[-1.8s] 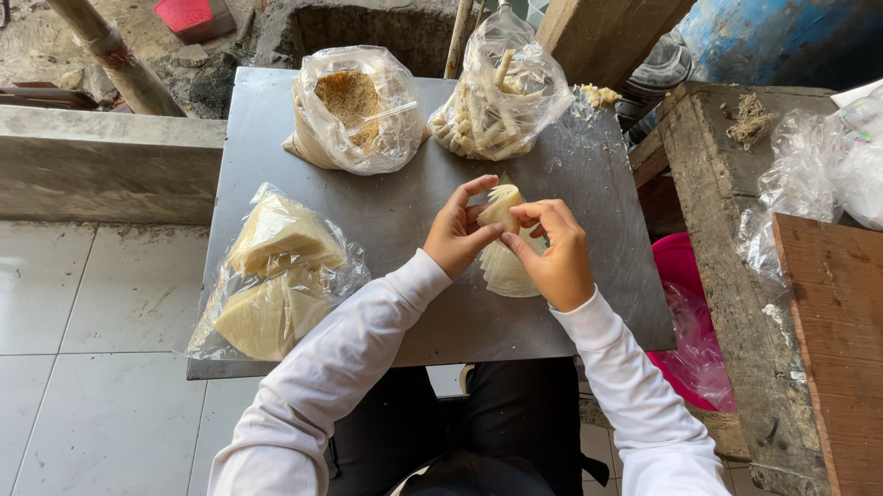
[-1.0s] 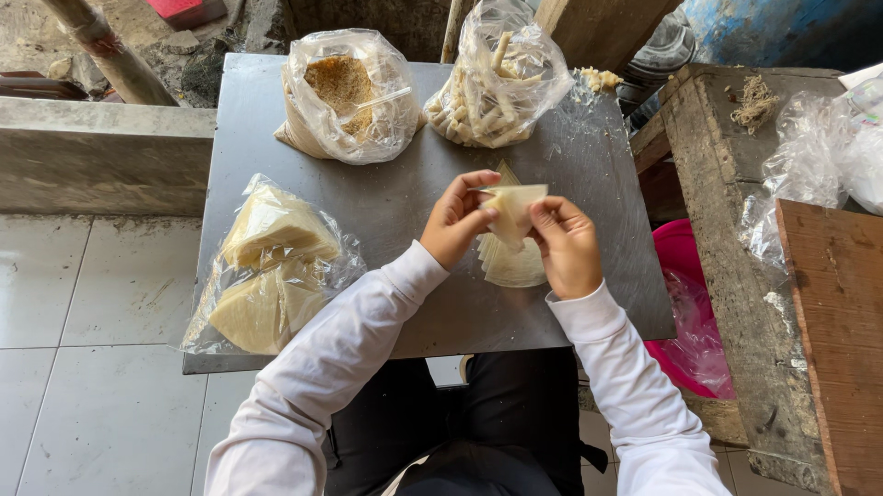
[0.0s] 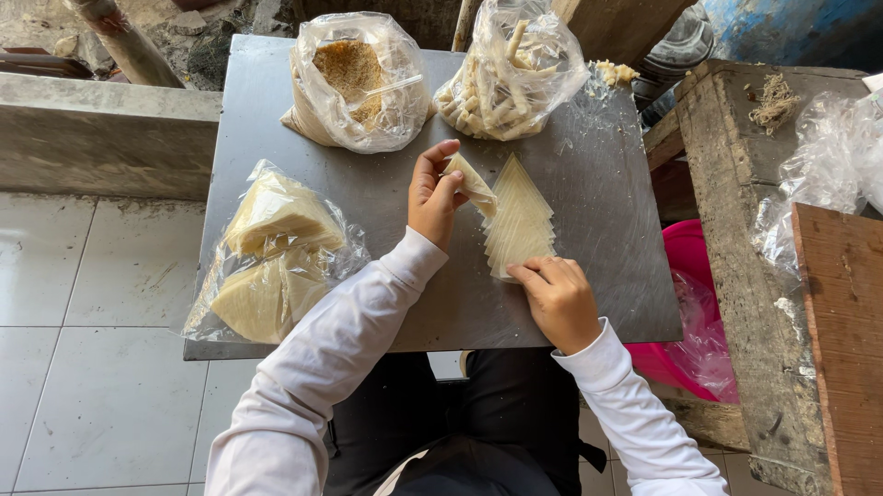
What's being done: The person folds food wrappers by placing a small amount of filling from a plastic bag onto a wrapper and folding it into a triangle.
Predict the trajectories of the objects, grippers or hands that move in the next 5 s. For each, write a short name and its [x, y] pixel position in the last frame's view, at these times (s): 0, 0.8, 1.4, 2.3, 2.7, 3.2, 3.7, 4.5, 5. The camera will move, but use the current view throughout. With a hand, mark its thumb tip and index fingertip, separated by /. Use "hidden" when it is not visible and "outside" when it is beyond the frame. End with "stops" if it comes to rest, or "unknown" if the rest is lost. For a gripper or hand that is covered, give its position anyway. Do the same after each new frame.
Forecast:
small stack of triangular wrappers: [470, 183] [482, 189] [501, 187] [514, 201] [509, 203] [468, 169] stops
thin triangular wrapper: hidden hidden hidden hidden [539, 207] [540, 248] [601, 224] [528, 263] [531, 267]
left hand: [457, 175]/[454, 145] [471, 184]/[472, 150] [499, 190]/[494, 158] [511, 205]/[506, 163] [506, 201]/[502, 160] [457, 169]/[443, 137] stops
right hand: [520, 279]/[511, 266] [814, 450]/[785, 359] [513, 210]/[520, 199] [542, 206]/[532, 204] [557, 202]/[553, 191] [561, 251]/[558, 240] [635, 219]/[632, 213] [540, 284]/[529, 278] [535, 294]/[526, 286]

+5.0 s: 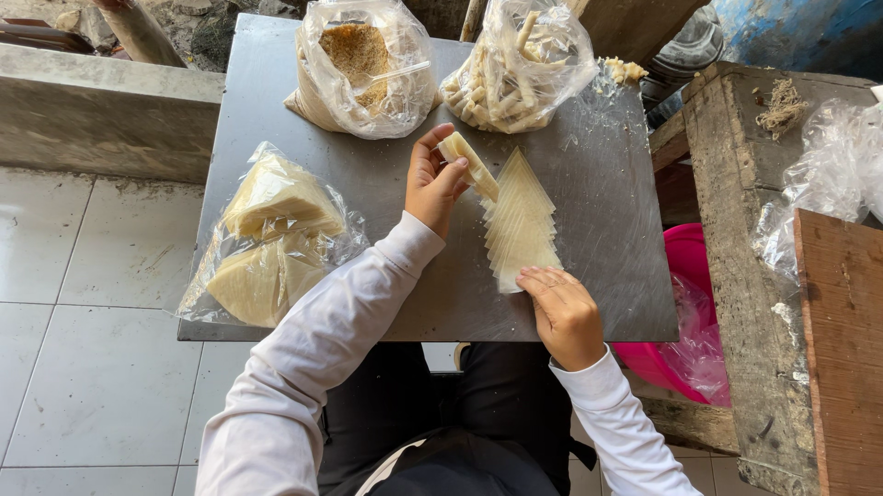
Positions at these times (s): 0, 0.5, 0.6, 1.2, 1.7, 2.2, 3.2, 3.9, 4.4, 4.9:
small stack of triangular wrappers: [469, 163] [489, 178] [504, 187] [513, 195] [516, 204] [519, 213] [469, 167] [498, 187] [531, 224] [529, 220]
left hand: [462, 162]/[449, 129] [488, 176]/[478, 141] [500, 189]/[492, 149] [513, 198]/[507, 161] [512, 201]/[506, 163] [518, 211]/[522, 169] [461, 157]/[449, 124] [493, 184]/[486, 145] [524, 223]/[530, 186] [523, 217]/[526, 180]
right hand: [531, 287]/[521, 278] [537, 263]/[545, 248] [537, 236]/[549, 222] [533, 202]/[530, 199] [544, 203]/[535, 201] [544, 210]/[531, 193] [541, 291]/[529, 277] [529, 276]/[541, 249] [549, 222]/[539, 213] [579, 216]/[568, 210]

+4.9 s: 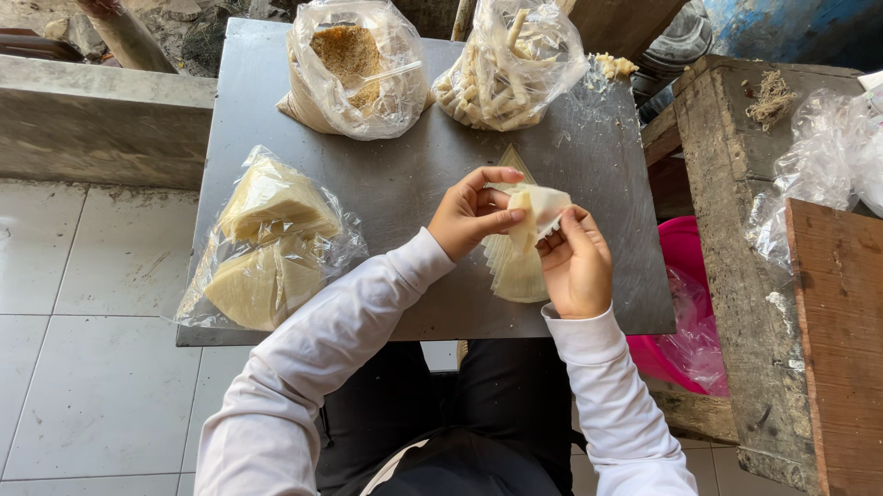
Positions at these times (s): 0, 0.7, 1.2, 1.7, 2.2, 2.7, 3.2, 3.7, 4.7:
small stack of triangular wrappers: [523, 216] [517, 219] [472, 169] [473, 171] [482, 178] [530, 228] [466, 161] [470, 169] [536, 213]
thin triangular wrapper: [549, 205] [547, 212] [533, 254] [523, 269] [525, 273] [521, 293] hidden hidden hidden
thin triangular wrapper: hidden hidden hidden hidden hidden hidden [537, 268] [531, 277] [527, 288]
left hand: [516, 214]/[518, 177] [513, 213]/[515, 171] [468, 164]/[456, 131] [469, 167]/[459, 133] [479, 174]/[470, 139] [518, 232]/[523, 197] [460, 153]/[448, 129] [461, 158]/[451, 135] [526, 232]/[531, 166]
right hand: [573, 211]/[561, 205] [560, 220]/[551, 216] [559, 251]/[551, 241] [531, 296]/[522, 285] [506, 320]/[518, 289] [521, 244]/[527, 227] [566, 249]/[561, 240] [536, 300]/[529, 290] [548, 220]/[544, 209]

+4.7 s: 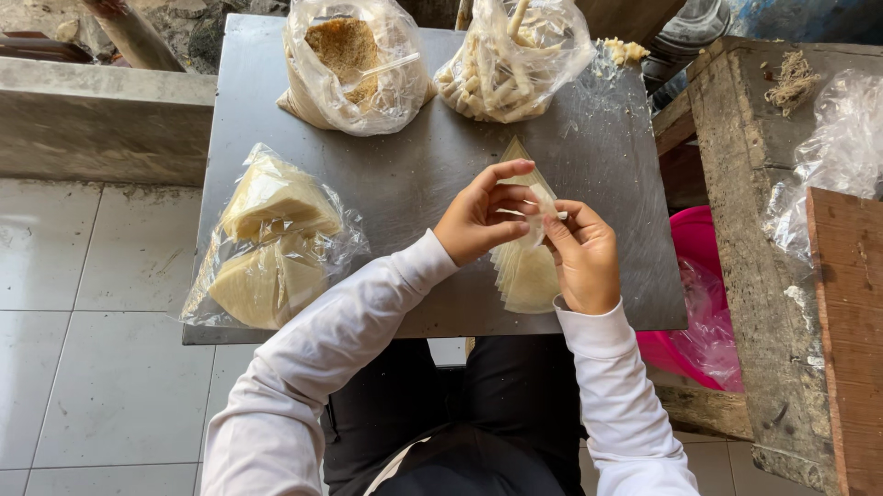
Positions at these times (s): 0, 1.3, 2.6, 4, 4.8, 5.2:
small stack of triangular wrappers: [538, 211] [504, 223] [464, 171] [535, 364] [546, 256] [540, 296]
thin triangular wrapper: hidden [526, 224] [529, 281] [548, 312] [548, 312] hidden
left hand: [528, 230]/[532, 162] [511, 203]/[514, 174] [445, 152]/[442, 126] [536, 382]/[508, 347] [536, 283]/[521, 253] [527, 314]/[517, 287]
right hand: [551, 217]/[547, 206] [559, 222]/[550, 223] [549, 299]/[542, 299] [524, 376]/[528, 367] [580, 263]/[580, 254] [565, 295]/[567, 289]

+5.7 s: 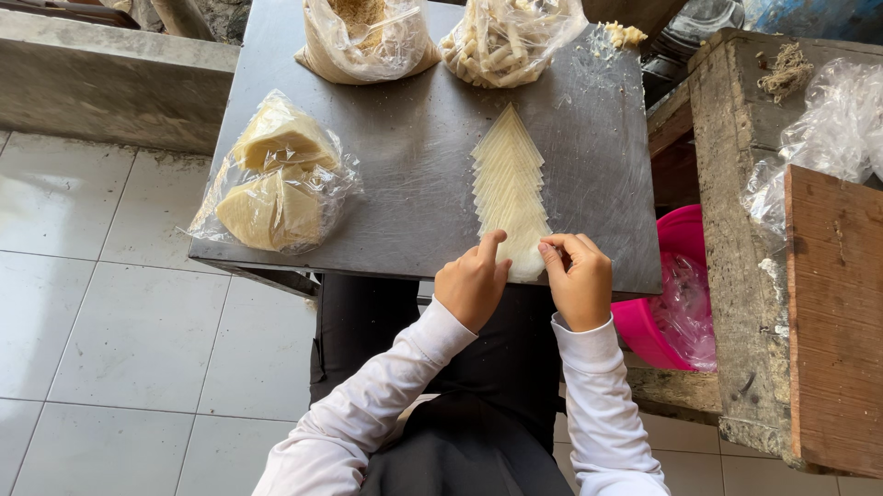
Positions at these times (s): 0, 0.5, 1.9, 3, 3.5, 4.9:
left hand: [508, 263]/[499, 236] [508, 265]/[500, 236] [478, 200]/[446, 157] [517, 231]/[468, 157] [538, 246]/[487, 157] [540, 243]/[486, 159]
right hand: [542, 243]/[544, 240] [543, 245]/[545, 242] [620, 35]/[612, 16] [617, 68]/[600, 48] [552, 224]/[517, 214] [552, 195]/[510, 189]

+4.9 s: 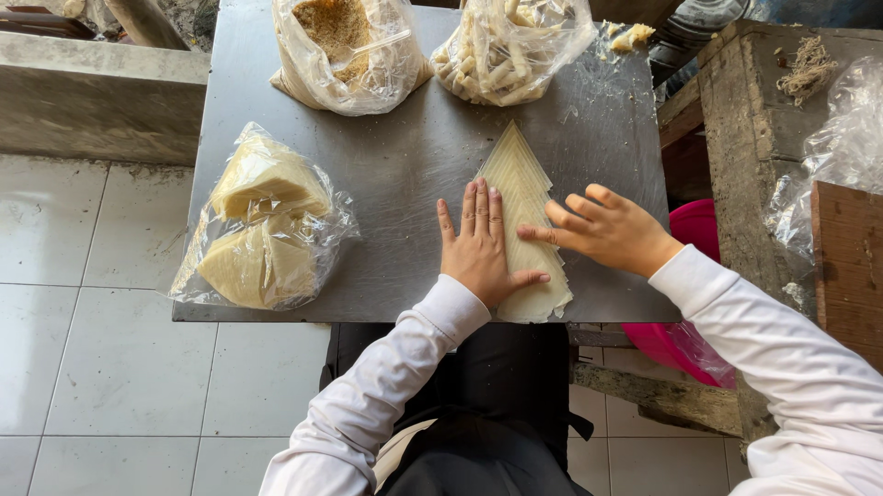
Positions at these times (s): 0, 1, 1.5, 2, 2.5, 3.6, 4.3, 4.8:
right hand: [562, 228]/[517, 224] [552, 183]/[506, 188] [681, 98]/[659, 59] [688, 62]/[664, 43] [627, 15]/[623, 16] [565, 194]/[530, 186] [562, 186]/[514, 190] [558, 142]/[509, 146]

